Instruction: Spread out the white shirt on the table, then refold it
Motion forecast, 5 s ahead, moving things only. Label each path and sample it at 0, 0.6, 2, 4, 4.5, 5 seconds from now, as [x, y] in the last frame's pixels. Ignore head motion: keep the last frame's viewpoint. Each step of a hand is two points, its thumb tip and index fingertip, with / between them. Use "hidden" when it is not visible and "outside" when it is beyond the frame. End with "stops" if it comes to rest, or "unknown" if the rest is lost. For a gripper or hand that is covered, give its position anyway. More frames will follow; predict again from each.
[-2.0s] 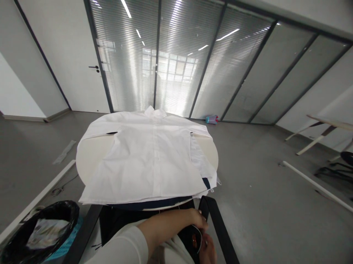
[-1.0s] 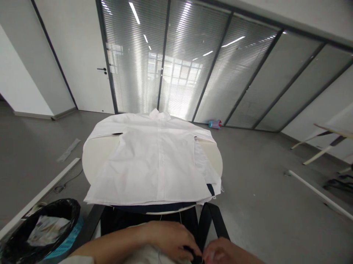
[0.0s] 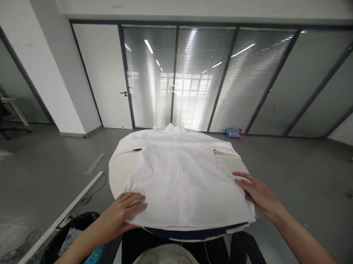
white button-up shirt: [178, 176] [179, 176] [176, 163] [179, 166] stops
left hand: [138, 220]/[148, 206] [162, 188]/[167, 179] [136, 134]/[131, 139] [148, 138]/[148, 135] [150, 134]/[150, 132] [173, 134]/[171, 131]
right hand: [234, 179]/[232, 175] [218, 166]/[216, 163] [215, 138]/[215, 141] [188, 141]/[189, 137] [203, 135]/[206, 134] [174, 135]/[177, 132]

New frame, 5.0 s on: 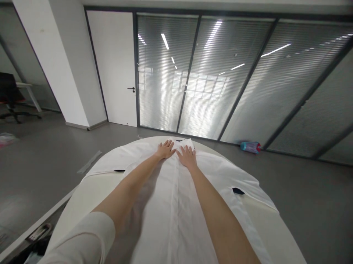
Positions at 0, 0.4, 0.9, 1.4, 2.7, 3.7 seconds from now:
white button-up shirt: [175, 202] [175, 202] [173, 211] [174, 207] [161, 210] [158, 226]
left hand: [175, 149]/[175, 143] [157, 156]/[159, 150] [131, 147]/[128, 144] [132, 148]/[125, 150] [134, 216]/[143, 195] outside
right hand: [177, 151]/[182, 146] [213, 163]/[216, 158] [230, 168]/[234, 164] [230, 175]/[229, 170] [228, 174]/[231, 171] outside

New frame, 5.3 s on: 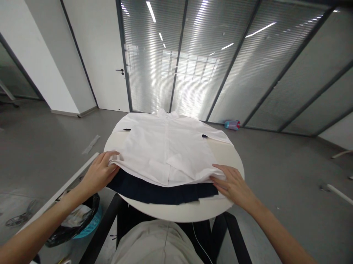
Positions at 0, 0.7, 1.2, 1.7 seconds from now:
white button-up shirt: [167, 148] [167, 151] [168, 155] [168, 155]
left hand: [118, 166]/[120, 166] [107, 180]/[104, 188] [127, 168]/[131, 167] [160, 140]/[160, 143]
right hand: [214, 183]/[209, 179] [233, 195]/[226, 193] [206, 166]/[199, 167] [186, 163]/[175, 158]

